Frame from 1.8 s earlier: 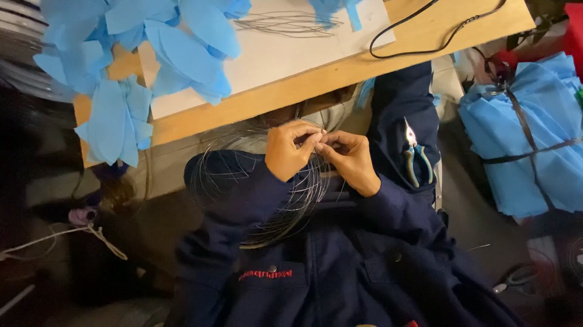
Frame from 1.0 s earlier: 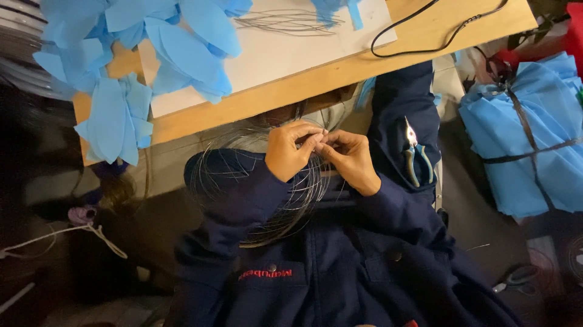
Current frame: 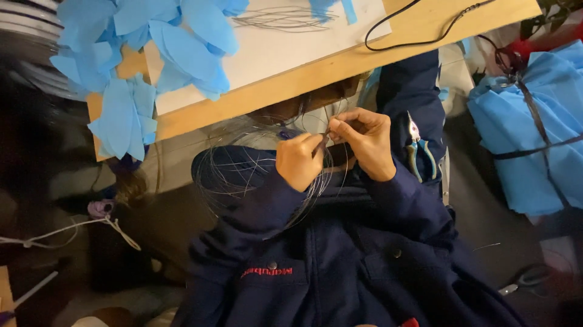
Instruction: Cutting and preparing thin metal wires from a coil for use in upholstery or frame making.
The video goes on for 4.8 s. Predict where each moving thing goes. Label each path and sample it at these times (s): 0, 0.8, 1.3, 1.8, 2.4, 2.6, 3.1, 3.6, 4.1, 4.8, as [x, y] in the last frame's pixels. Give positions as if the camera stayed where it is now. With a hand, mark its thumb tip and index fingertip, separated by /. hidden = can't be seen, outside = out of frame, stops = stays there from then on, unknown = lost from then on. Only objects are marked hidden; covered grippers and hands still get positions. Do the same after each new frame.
coil of thin silver wire: [268, 173] [269, 187] [266, 180] [264, 176] [263, 173] [268, 176] [274, 171] [267, 175] [264, 173] [264, 171]
needle-nose pliers with blue and cream handles: [417, 144] [417, 144] [417, 144] [417, 144] [417, 144] [417, 144] [414, 138] [380, 158] [347, 172] [336, 158]
left hand: [321, 144]/[323, 143] [276, 83]/[276, 92] [271, 99]/[275, 103] [281, 108]/[285, 110] [317, 123]/[314, 124] [335, 125]/[333, 128] [323, 133]/[323, 136] [305, 136]/[304, 139] [307, 142]/[309, 148] [308, 147]/[309, 153]
right hand: [331, 122]/[334, 122] [314, 136]/[321, 109] [329, 128]/[321, 124] [318, 128]/[319, 127] [329, 129]/[329, 129] [343, 126]/[346, 130] [400, 149]/[419, 149] [363, 180]/[370, 173] [351, 203]/[342, 190] [329, 183]/[329, 177]

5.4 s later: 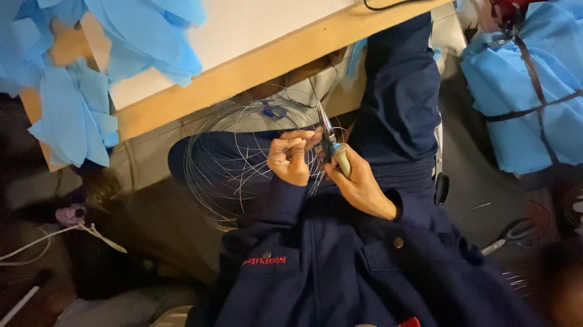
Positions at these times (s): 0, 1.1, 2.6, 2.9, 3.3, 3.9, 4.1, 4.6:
right hand: [326, 169]/[332, 168] [321, 171]/[324, 156] [329, 175]/[328, 140] [327, 179]/[326, 141] [326, 180]/[329, 134] [324, 172]/[327, 163] [321, 170]/[327, 167] [323, 161]/[326, 168]

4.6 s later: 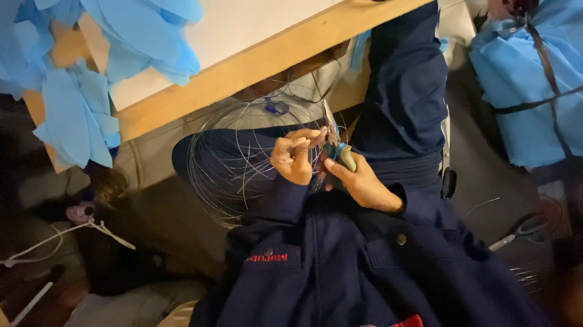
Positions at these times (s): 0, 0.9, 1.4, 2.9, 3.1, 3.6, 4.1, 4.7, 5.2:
coil of thin silver wire: [257, 161] [259, 159] [249, 162] [254, 158] [253, 159] [250, 157] [248, 162] [247, 162] [239, 164]
needle-nose pliers with blue and cream handles: [337, 144] [344, 141] [344, 157] [420, 116] stops
bunch of short cut wire pieces: hidden [296, 175] [322, 168] [320, 138] [305, 144] outside outside hidden hidden
left hand: [306, 137]/[306, 141] [324, 137]/[332, 145] [319, 120]/[324, 125] [358, 159]/[358, 156] [358, 157]/[356, 162] [355, 142]/[355, 146] [346, 138]/[346, 141] [321, 112]/[322, 114] [318, 116]/[325, 120]
right hand: [322, 157]/[326, 164] [337, 155]/[340, 158] [342, 177]/[340, 157] [352, 135]/[350, 128] [342, 140]/[343, 135] outside outside [331, 110]/[334, 107] [311, 116]/[319, 121]

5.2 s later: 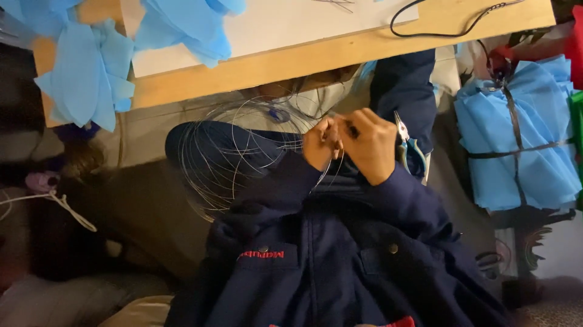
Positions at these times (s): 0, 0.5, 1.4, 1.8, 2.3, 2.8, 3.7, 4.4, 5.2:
coil of thin silver wire: [252, 157] [253, 156] [259, 157] [261, 155] [261, 155] [264, 156] [288, 159] [274, 164] [270, 161]
left hand: [332, 127]/[339, 132] [343, 127]/[340, 137] [343, 134]/[339, 143] [344, 133]/[340, 145] [347, 131]/[344, 142] [349, 131]/[345, 138] [364, 125]/[368, 118] [334, 112]/[328, 108] [334, 118]/[328, 113]
right hand: [339, 121]/[346, 126] [359, 114]/[357, 118] [358, 121]/[358, 117] [360, 113]/[361, 122] [376, 100]/[374, 109] [392, 93]/[389, 106] [380, 108]/[382, 111] [337, 130]/[331, 129] [324, 138]/[325, 133]

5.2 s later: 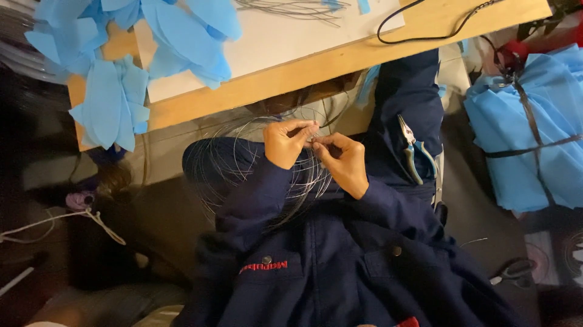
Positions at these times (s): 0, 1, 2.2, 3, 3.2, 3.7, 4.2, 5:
left hand: [322, 128]/[316, 124] [319, 128]/[316, 127] [274, 74]/[271, 80] [275, 99]/[273, 103] [290, 106]/[289, 110] [294, 111]/[294, 116] [303, 108]/[304, 112] [312, 127]/[314, 130]
right hand: [314, 148]/[315, 143] [318, 147]/[318, 144] [311, 126]/[311, 113] [328, 137]/[328, 134] [328, 131]/[330, 131] [317, 148]/[323, 134] [363, 130]/[356, 128] [340, 138]/[342, 140]

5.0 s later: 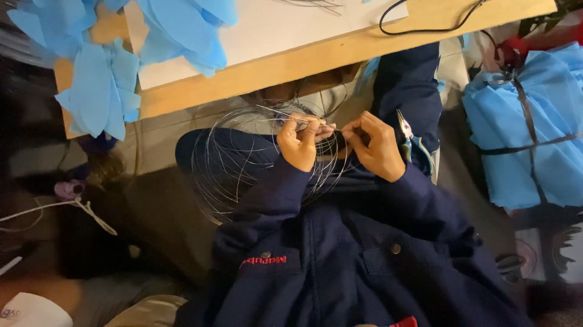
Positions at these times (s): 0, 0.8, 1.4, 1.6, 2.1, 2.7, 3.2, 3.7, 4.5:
needle-nose pliers with blue and cream handles: [411, 142] [402, 129] [409, 143] [365, 161] [333, 155] [325, 149] [325, 149] [326, 150] [330, 154]
left hand: [314, 119]/[316, 122] [316, 132]/[315, 138] [298, 136]/[299, 141] [297, 124]/[298, 129] [301, 134]/[303, 139] [295, 139]/[295, 142] [295, 140]/[295, 145] [298, 143]/[298, 148] [303, 145]/[303, 149]
right hand: [343, 131]/[345, 133] [375, 142]/[393, 129] [395, 155]/[401, 155] [357, 184]/[366, 180] [329, 177]/[325, 165] [326, 175]/[323, 164] [321, 175]/[318, 167] [322, 172]/[326, 170] [314, 165]/[326, 175]

